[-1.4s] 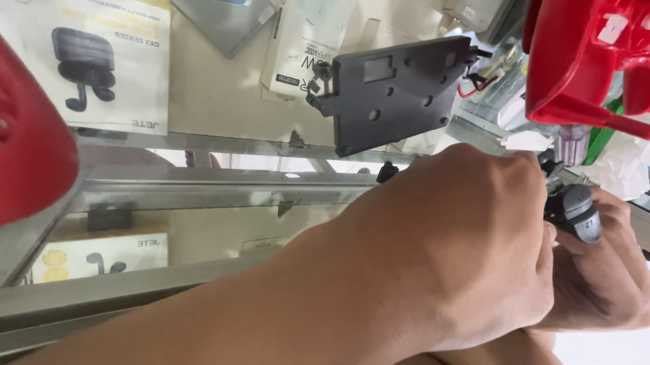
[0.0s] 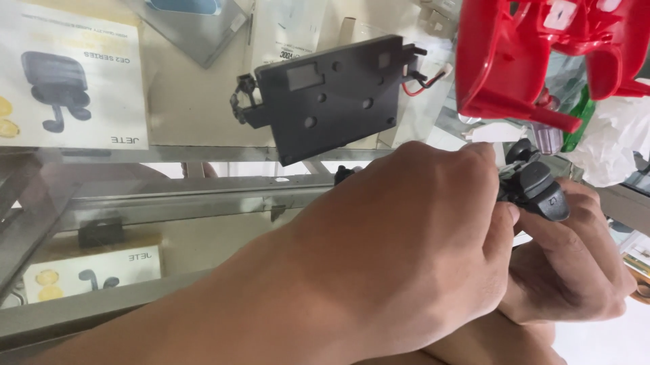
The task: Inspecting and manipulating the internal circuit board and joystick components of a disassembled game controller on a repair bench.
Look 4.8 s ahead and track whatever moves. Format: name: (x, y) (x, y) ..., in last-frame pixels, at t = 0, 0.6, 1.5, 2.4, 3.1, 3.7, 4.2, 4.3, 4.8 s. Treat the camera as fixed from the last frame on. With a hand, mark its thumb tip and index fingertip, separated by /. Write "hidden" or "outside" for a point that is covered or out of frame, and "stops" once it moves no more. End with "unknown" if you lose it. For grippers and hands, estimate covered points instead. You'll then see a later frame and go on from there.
black controller inner frame with triggers: (513, 188) (511, 189) (495, 199) (520, 240) (498, 222) (487, 235) (467, 226) (459, 220) (464, 217)
green circuit board with joysticks: hidden hidden (496, 255) (501, 281) (556, 317) (578, 300) (578, 284) (558, 277) (511, 272)
small black plastic piece: hidden hidden (555, 192) (526, 165) stops
left hand: (465, 219)/(440, 228) (463, 211)/(441, 229) (540, 214)/(489, 192) (606, 261)/(553, 181) (560, 239)/(526, 167) (539, 245)/(518, 186) (497, 257)/(511, 166) (480, 247)/(504, 164) (487, 230)/(504, 170)
right hand: (505, 217)/(515, 213) (491, 234)/(515, 212) (567, 190)/(586, 195) (462, 263)/(476, 262) (494, 273)/(504, 273) (525, 259)/(511, 247) (517, 219)/(530, 215) (503, 212)/(524, 213) (450, 249)/(481, 231)

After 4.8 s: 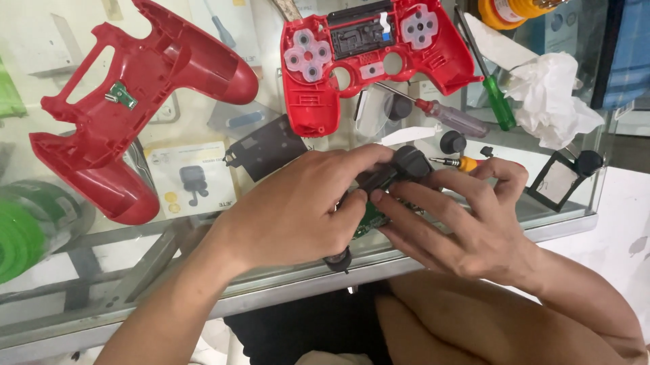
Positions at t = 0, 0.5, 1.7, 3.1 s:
green circuit board with joysticks: (374, 214) (367, 221) (358, 208) (385, 215)
left hand: (363, 194)/(393, 158) (361, 191)/(390, 156) (351, 217)/(388, 151) (383, 188)/(373, 150)
right hand: (382, 220)/(383, 200) (390, 206)/(385, 210) (379, 203)/(371, 186) (417, 271)/(426, 206)

